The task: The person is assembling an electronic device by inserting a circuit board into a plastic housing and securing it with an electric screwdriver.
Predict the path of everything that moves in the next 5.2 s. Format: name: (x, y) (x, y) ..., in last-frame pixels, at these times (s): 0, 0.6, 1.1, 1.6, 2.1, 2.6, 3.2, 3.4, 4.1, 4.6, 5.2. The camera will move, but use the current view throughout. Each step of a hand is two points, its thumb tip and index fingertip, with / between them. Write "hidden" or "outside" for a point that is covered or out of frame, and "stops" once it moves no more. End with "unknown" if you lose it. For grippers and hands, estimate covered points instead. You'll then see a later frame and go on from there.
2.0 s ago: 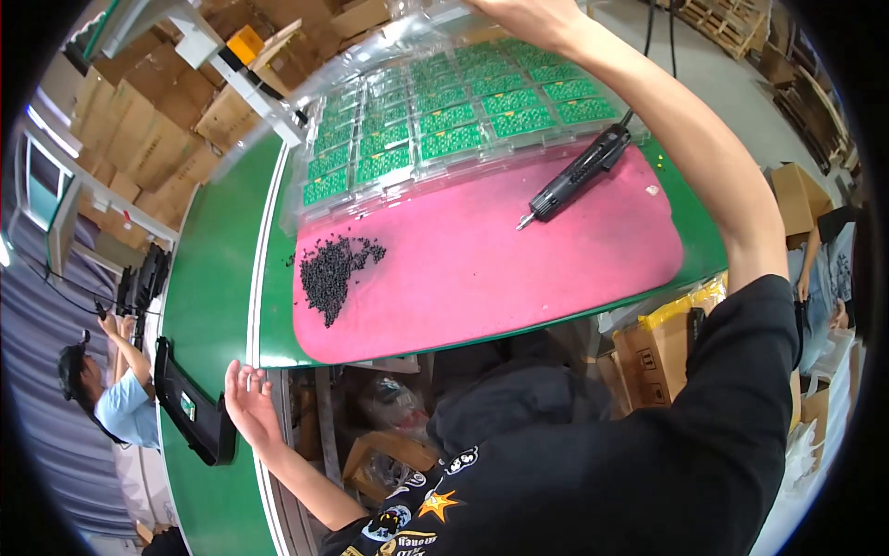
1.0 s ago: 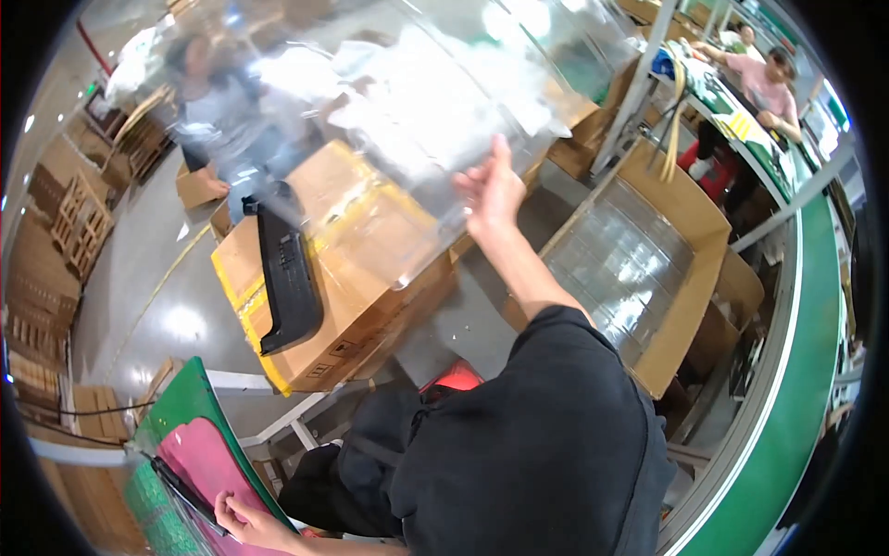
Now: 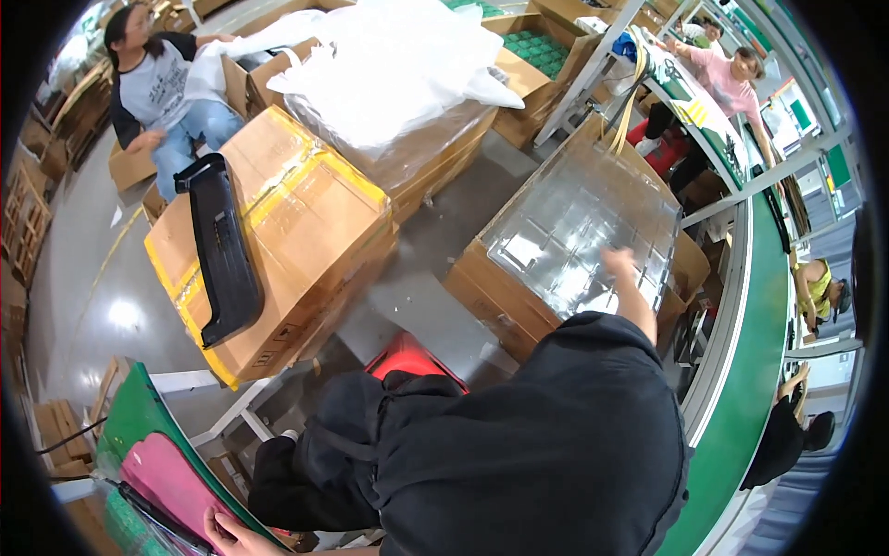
clear plastic tray: (583, 229) (545, 232) hidden hidden hidden hidden hidden hidden hidden hidden hidden
black plastic housing: (224, 247) (224, 247) (224, 247) (238, 226) (186, 212) (249, 471) (261, 529) (268, 530) (265, 521) stops
green circuit board: outside outside outside outside outside outside outside outside outside outside (232, 544)
left hand: (216, 516)/(211, 510) (223, 533)/(218, 527) (234, 524)/(224, 521) (249, 555)/outside outside outside outside outside outside outside outside
right hand: (599, 255)/(616, 256) (492, 247)/(505, 235) (510, 142)/(518, 135) (214, 218)/(233, 211) (172, 216)/(175, 210) (193, 441)/(187, 454) outside outside unknown

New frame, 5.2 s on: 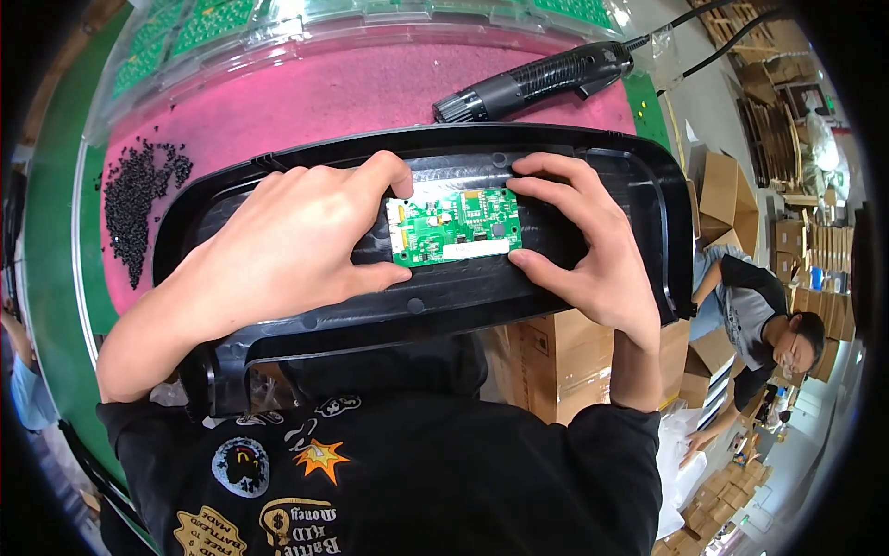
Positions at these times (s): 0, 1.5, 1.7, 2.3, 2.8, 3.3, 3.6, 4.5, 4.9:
black electric screwdriver: hidden (551, 8) outside (727, 353) (695, 334) (692, 338) (672, 334) (711, 234) (693, 219)
bunch of small black screws: hidden hidden hidden (431, 219) (443, 222) (430, 255) (414, 265) (514, 212) (504, 211)
left hand: (381, 266)/(393, 188) (178, 157)/(178, 144) (171, 148)/(171, 135) (386, 219)/(391, 194) (373, 165)/(374, 165) (384, 216)/(392, 203) (382, 224)/(387, 216) (402, 204)/(346, 211) (379, 215)/(393, 208)
right hand: (527, 255)/(523, 186) outside outside unknown

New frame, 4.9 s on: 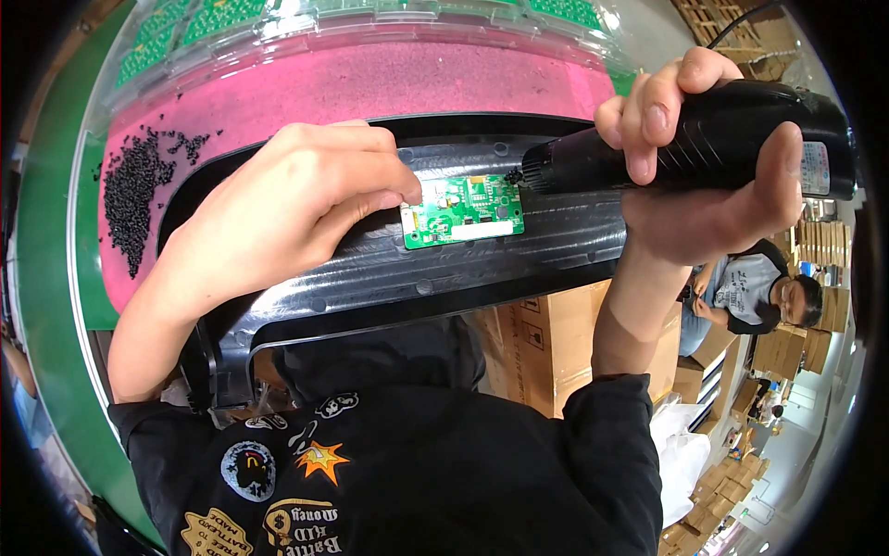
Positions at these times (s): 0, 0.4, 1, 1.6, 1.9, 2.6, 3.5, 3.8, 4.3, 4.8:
black electric screwdriver: (681, 145) (654, 121) (685, 148) (665, 200) (644, 158) (582, 101) (587, 103) (663, 185) (674, 202) (647, 210)
bunch of small black screws: (514, 178) (508, 182) (501, 188) (424, 221) (400, 182) (358, 197) (344, 215) (405, 196) (410, 201) (400, 221)
left hand: (390, 193)/(403, 186) (357, 217)/(416, 205) (372, 218)/(419, 198) (409, 219)/(433, 176) (389, 195)/(398, 159) (378, 163)/(364, 153) (377, 199)/(372, 173) (405, 192)/(403, 174) (402, 195)/(403, 175) (389, 208)/(392, 188)
right hand: (810, 181)/(694, 66) (792, 125)/(651, 41) (828, 167)/(709, 64) unknown

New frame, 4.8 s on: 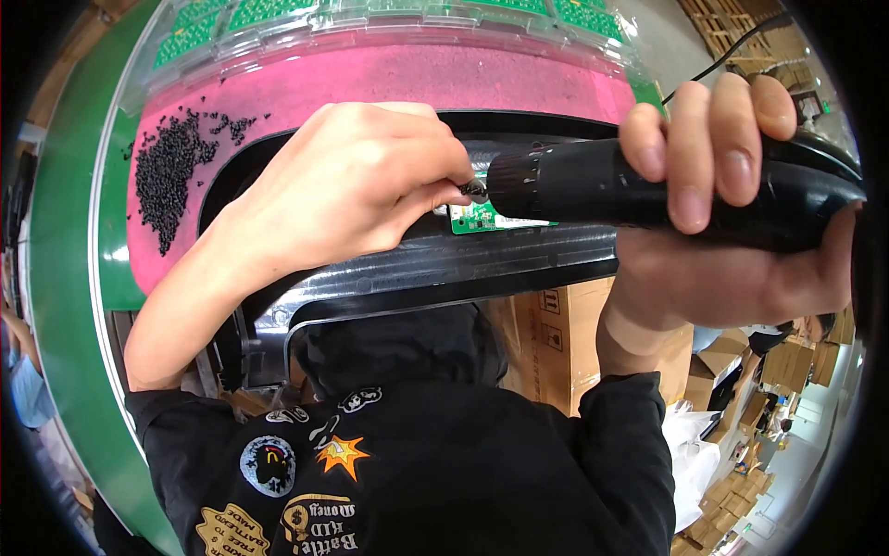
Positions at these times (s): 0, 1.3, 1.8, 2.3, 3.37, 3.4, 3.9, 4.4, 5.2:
black electric screwdriver: (674, 185) (658, 202) (658, 208) (606, 209) (716, 218) (714, 215) (697, 187) (680, 197) (684, 240)
bunch of small black screws: (474, 190) (474, 194) (474, 228) hidden (574, 208) (576, 208) (571, 196) hidden hidden
left hand: (440, 193)/(447, 173) (450, 208)/(456, 180) (450, 160)/(451, 145) (447, 171)/(442, 148) (443, 232)/(476, 169) (433, 231)/(468, 173) (420, 224)/(456, 182) (449, 229)/(470, 179) (459, 214)/(463, 189)

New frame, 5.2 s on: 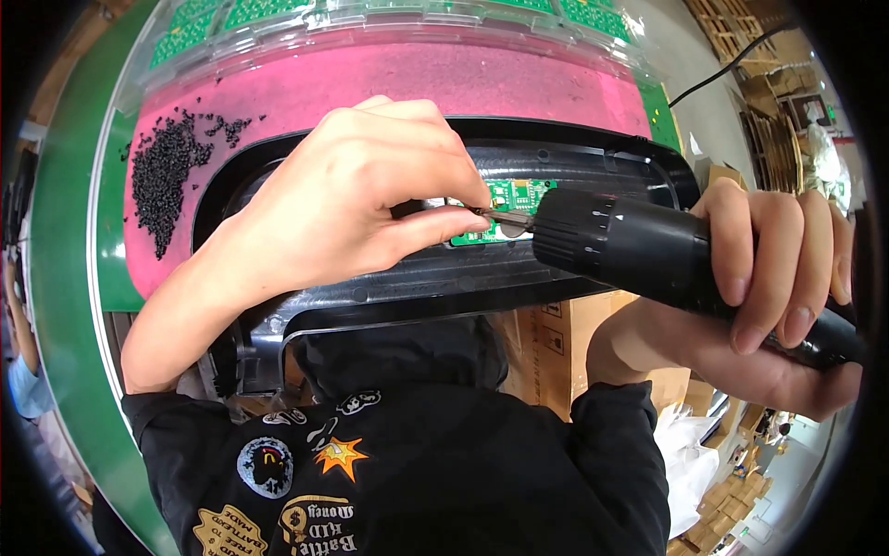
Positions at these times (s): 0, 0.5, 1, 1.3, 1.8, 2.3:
black plastic housing: (444, 225) (444, 225) (444, 225) (444, 225) (444, 225) (466, 239)
green circuit board: (503, 213) (503, 213) (503, 213) (503, 213) (503, 213) (534, 237)
black electric screwdriver: (694, 264) (712, 268) (712, 207) (704, 200) (718, 170) (605, 79)
left hand: (459, 222)/(464, 197) (460, 228)/(486, 185) (435, 224)/(469, 184) (442, 203)/(476, 166) (186, 213)/(165, 241) (260, 351)/(292, 302)
right hand: (828, 392)/(830, 293) (814, 427)/(821, 277) (833, 360)/(765, 201) (821, 321)/(719, 177) (816, 169)/(720, 112) (817, 201)/(783, 59)

